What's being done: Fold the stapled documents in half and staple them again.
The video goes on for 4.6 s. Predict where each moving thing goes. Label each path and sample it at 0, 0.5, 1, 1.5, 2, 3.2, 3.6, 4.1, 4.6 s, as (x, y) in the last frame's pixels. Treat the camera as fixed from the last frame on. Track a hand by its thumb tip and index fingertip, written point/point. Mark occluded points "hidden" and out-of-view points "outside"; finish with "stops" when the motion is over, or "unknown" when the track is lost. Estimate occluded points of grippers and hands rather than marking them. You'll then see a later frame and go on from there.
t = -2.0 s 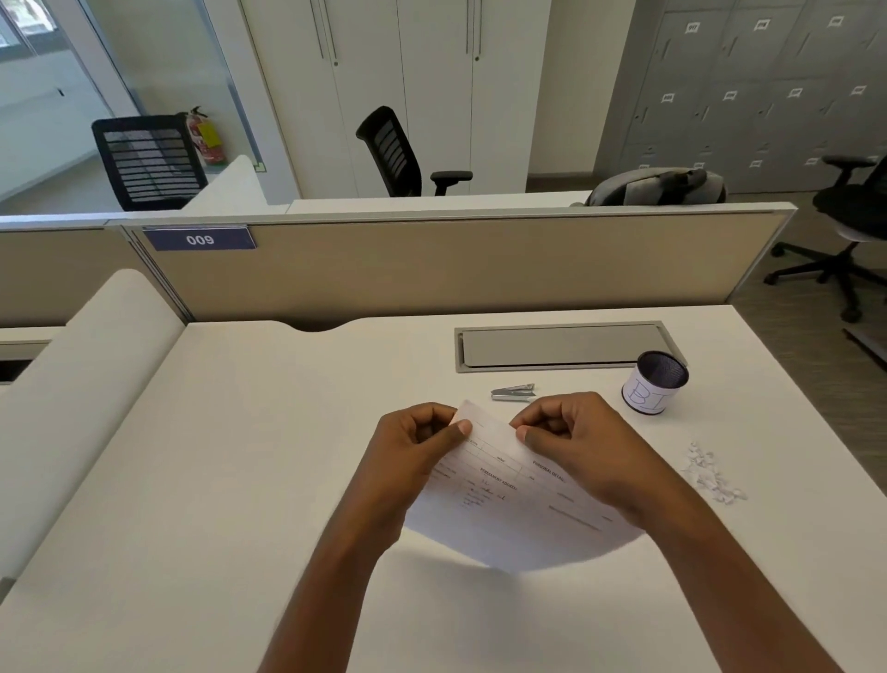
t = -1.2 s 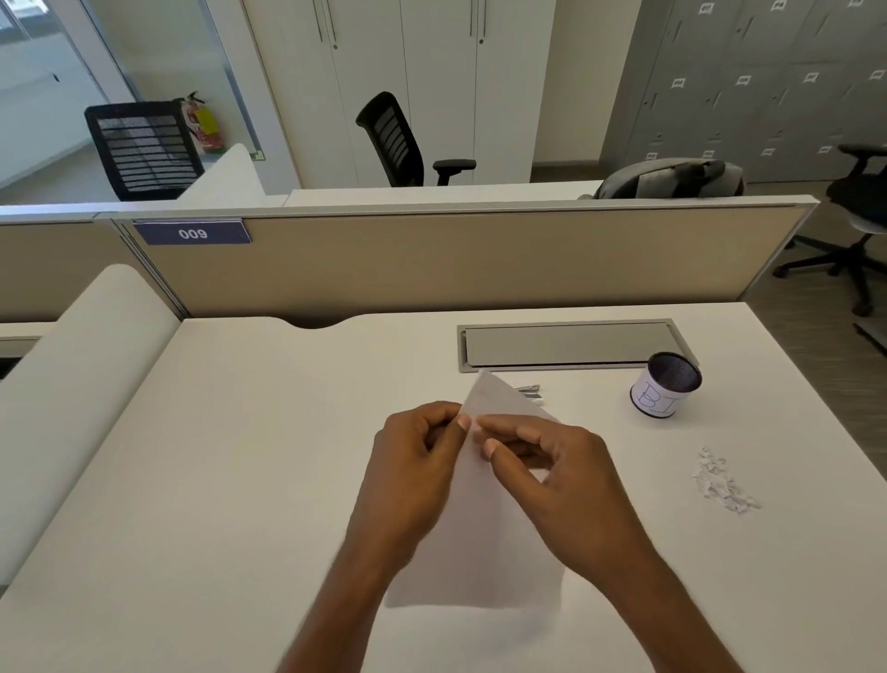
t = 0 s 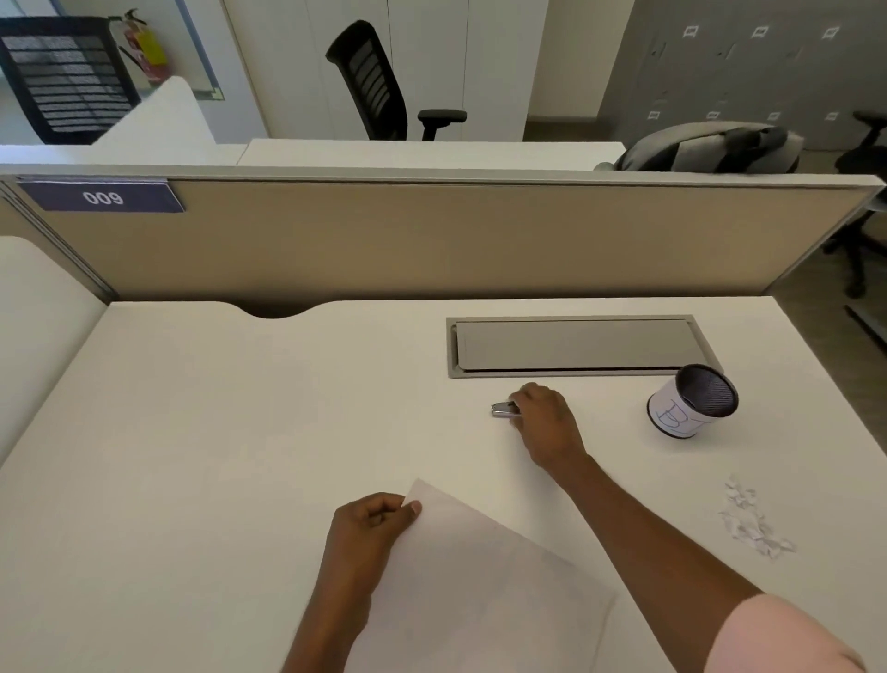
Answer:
stack of printed paper forms: (474, 597) (478, 585) (484, 638) outside outside outside outside outside outside
small silver stapler: (506, 409) (505, 430) (513, 567) outside outside outside outside outside outside
left hand: (419, 508)/(420, 523) (425, 485)/(432, 495) (460, 527)/(475, 540) (472, 621)/(503, 620) (488, 663)/(519, 645) outside outside outside outside
right hand: (521, 423)/(517, 410) (507, 431)/(494, 432) (525, 578)/(506, 599) outside outside outside outside outside outside

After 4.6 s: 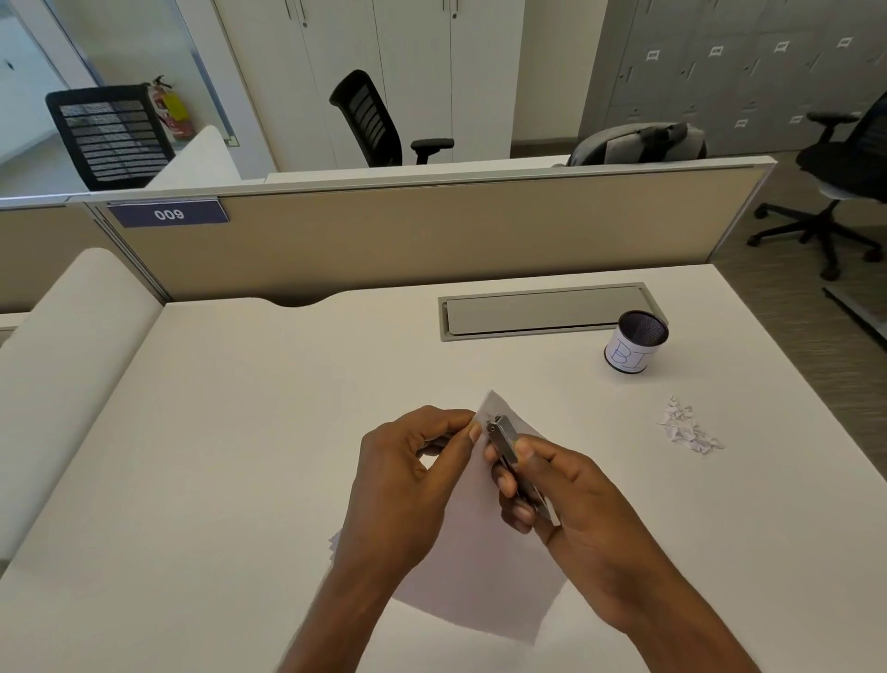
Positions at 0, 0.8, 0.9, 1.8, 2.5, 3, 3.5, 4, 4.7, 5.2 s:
stack of printed paper forms: (480, 541) (483, 521) (483, 522) (466, 523) (459, 532) (453, 541) (451, 566) (454, 581) (454, 492) (462, 480)
small silver stapler: (510, 451) (505, 436) (506, 437) (509, 442) (503, 444) (508, 446) (492, 460) (476, 465) (484, 412) (500, 385)
left hand: (466, 424)/(492, 419) (472, 421)/(491, 420) (473, 419)/(493, 421) (469, 420)/(487, 424) (462, 417)/(477, 423) (464, 423)/(480, 427) (458, 435)/(477, 451) (454, 450)/(471, 471) (449, 411)/(452, 430) (430, 408)/(435, 419)
right hand: (518, 441)/(482, 468) (517, 445)/(503, 476) (518, 446)/(501, 477) (514, 446)/(489, 454) (505, 448)/(485, 456) (509, 449)/(488, 456) (498, 469)/(487, 464) (499, 473)/(492, 449) (485, 419)/(478, 416) (500, 387)/(494, 392)

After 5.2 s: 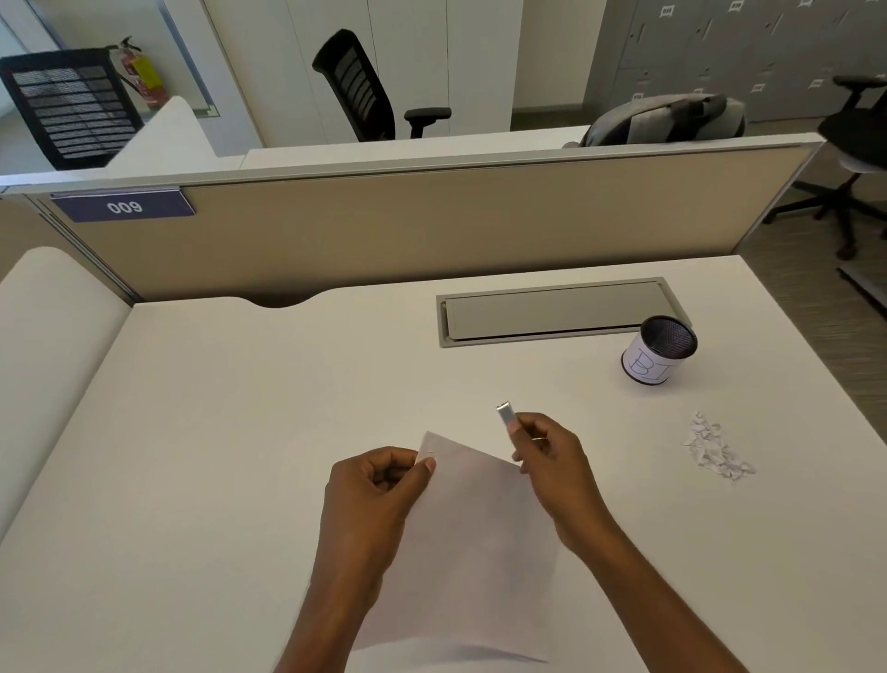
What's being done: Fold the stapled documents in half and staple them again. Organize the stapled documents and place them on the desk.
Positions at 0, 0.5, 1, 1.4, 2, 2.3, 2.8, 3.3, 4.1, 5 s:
stack of printed paper forms: (468, 555) (467, 525) (449, 485) (424, 453) (444, 505) (430, 524) (428, 521) (444, 495) (457, 484) (424, 478)
small silver stapler: (510, 420) (503, 385) (499, 383) (453, 426) (462, 450) (456, 454) (461, 463) (474, 458) (513, 375) hidden
left hand: (428, 461)/(435, 476) (414, 437)/(418, 438) (411, 425)/(410, 414) (400, 425)/(412, 412) (412, 440)/(425, 426) (407, 449)/(423, 445) (414, 444)/(435, 455) (424, 443)/(448, 447) (407, 412)/(427, 415) (424, 412)/(441, 410)
right hand: (511, 423)/(504, 428) (501, 394)/(502, 399) (501, 379)/(485, 381) (461, 440)/(445, 441) (473, 455)/(446, 477) (466, 467)/(439, 483) (460, 487)/(437, 475) (474, 477)/(453, 465) (519, 387)/(514, 374) (437, 422)/(417, 380)

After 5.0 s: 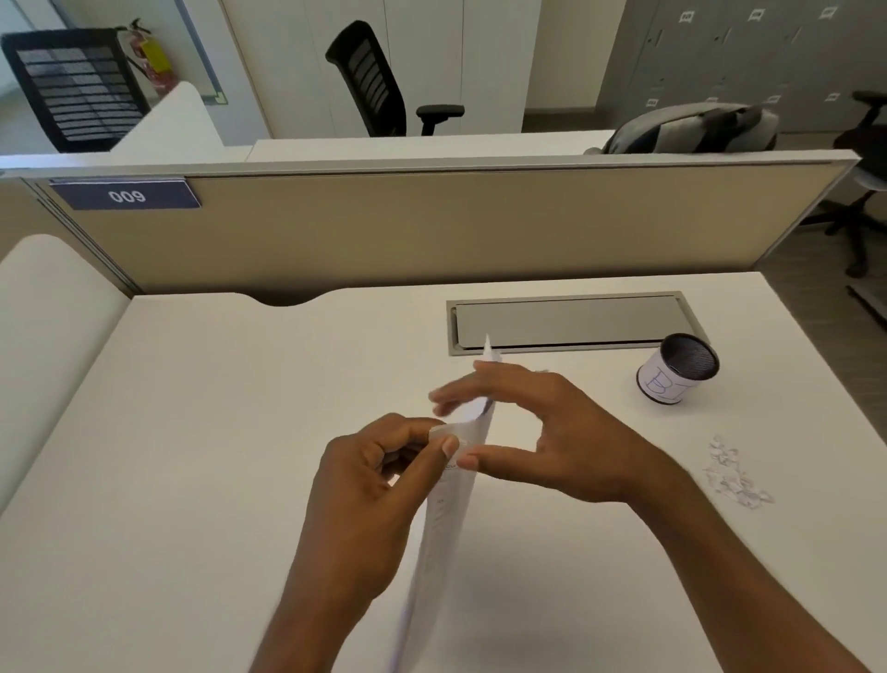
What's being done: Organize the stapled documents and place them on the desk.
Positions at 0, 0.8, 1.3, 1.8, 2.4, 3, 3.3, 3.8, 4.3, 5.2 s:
stack of printed paper forms: (443, 513) outside outside outside outside outside outside outside (574, 611) (618, 576)
left hand: (445, 439)/(464, 438) (504, 623)/(476, 546) (505, 627)/(488, 582) (506, 630)/(490, 590) (511, 594)/(534, 606) (517, 603)/(533, 590) (510, 581)/(537, 590) (502, 542)/(519, 552) (528, 498)/(535, 511) (579, 485)/(587, 493)
right hand: (460, 453)/(438, 404) (513, 571)/(497, 587) (521, 623)/(506, 650) (547, 615)/(522, 621) (563, 662)/(567, 591) (547, 654)/(537, 585) (544, 625)/(541, 625) (610, 567)/(598, 568) (747, 519)/(742, 519) (766, 478)/(758, 482)

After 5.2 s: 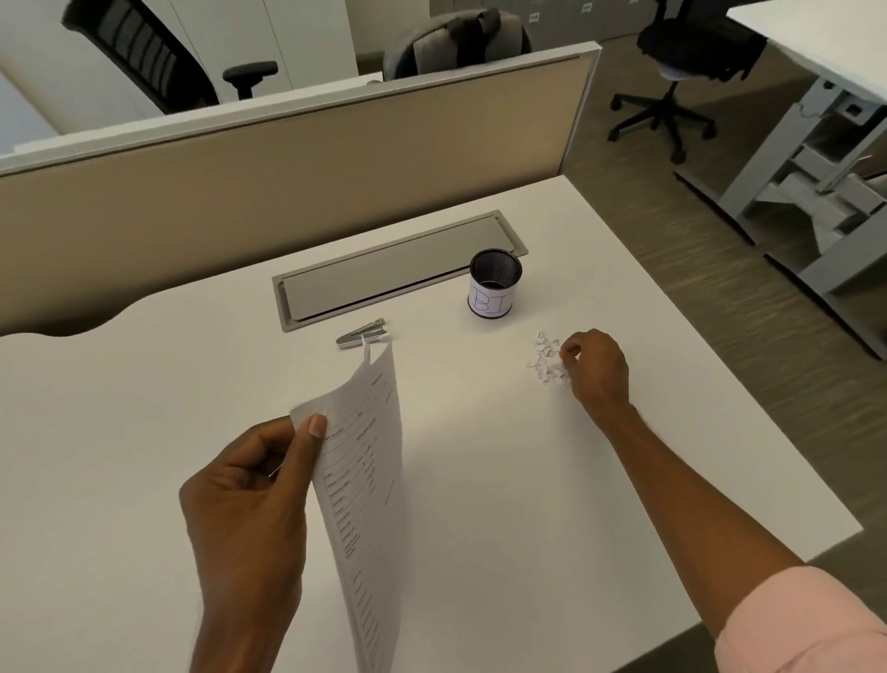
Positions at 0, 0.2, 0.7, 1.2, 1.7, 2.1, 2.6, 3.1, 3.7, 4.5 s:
stack of printed paper forms: (363, 493) (355, 491) (298, 539) (285, 536) (271, 495) (304, 502) (315, 492) (219, 481) (317, 509) (345, 492)
left hand: (312, 423)/(323, 427) (309, 440)/(320, 443) (225, 477)/(249, 472) (2, 474)/(63, 466) (173, 506)/(213, 478) (237, 518)/(257, 503) (274, 518)/(270, 497) (236, 517)/(212, 483) (166, 555)/(205, 520) (276, 540)/(264, 517)
right hand: (575, 355)/(570, 361) (580, 360)/(575, 368) (517, 358)/(512, 362) (392, 401)/(356, 399) (348, 453)/(345, 439) (361, 488)/(359, 468) (351, 499)/(351, 481) (330, 523)/(328, 493) (394, 485)/(394, 466) (409, 500)/(418, 473)

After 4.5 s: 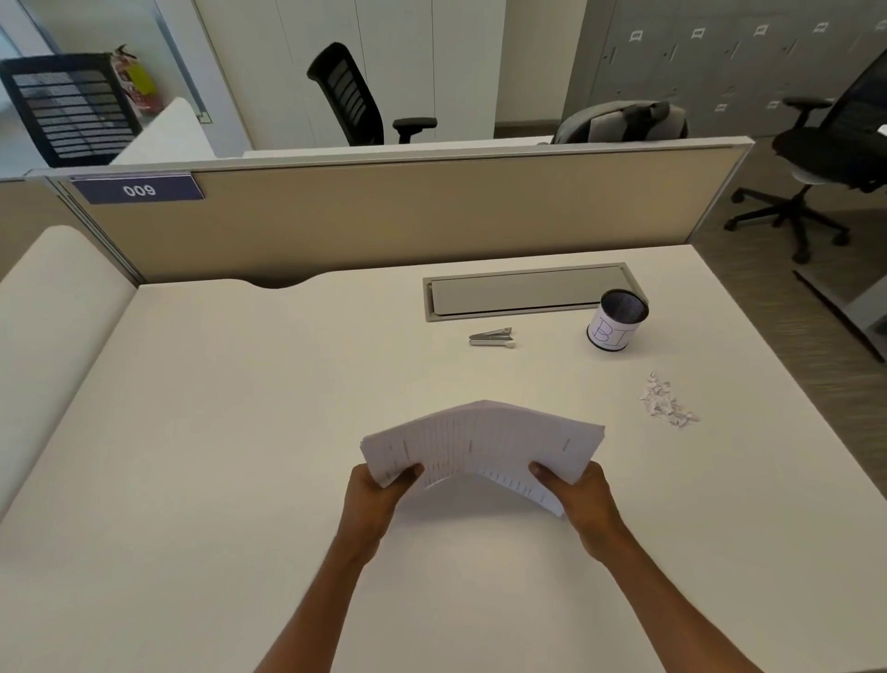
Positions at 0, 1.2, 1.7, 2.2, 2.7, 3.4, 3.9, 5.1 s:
stack of printed paper forms: (478, 447) (489, 450) (478, 464) (483, 457) (471, 417) (471, 451) (458, 469) (461, 446)
small silver stapler: (492, 337) (492, 337) (492, 337) (492, 337) (492, 337) (492, 337) (492, 337) (480, 324)
left hand: (419, 467)/(412, 447) (398, 399)/(409, 402) (394, 379)/(412, 376) (405, 378)/(423, 371) (439, 399)/(443, 391) (414, 384)/(429, 388) (408, 416)/(419, 419) (419, 396)/(434, 399)
right hand: (530, 468)/(538, 451) (512, 398)/(515, 413) (519, 428)/(514, 425) (523, 425)/(518, 417) (500, 429)/(502, 412) (498, 446)/(503, 433) (517, 390)/(526, 375) (467, 341)/(471, 320)

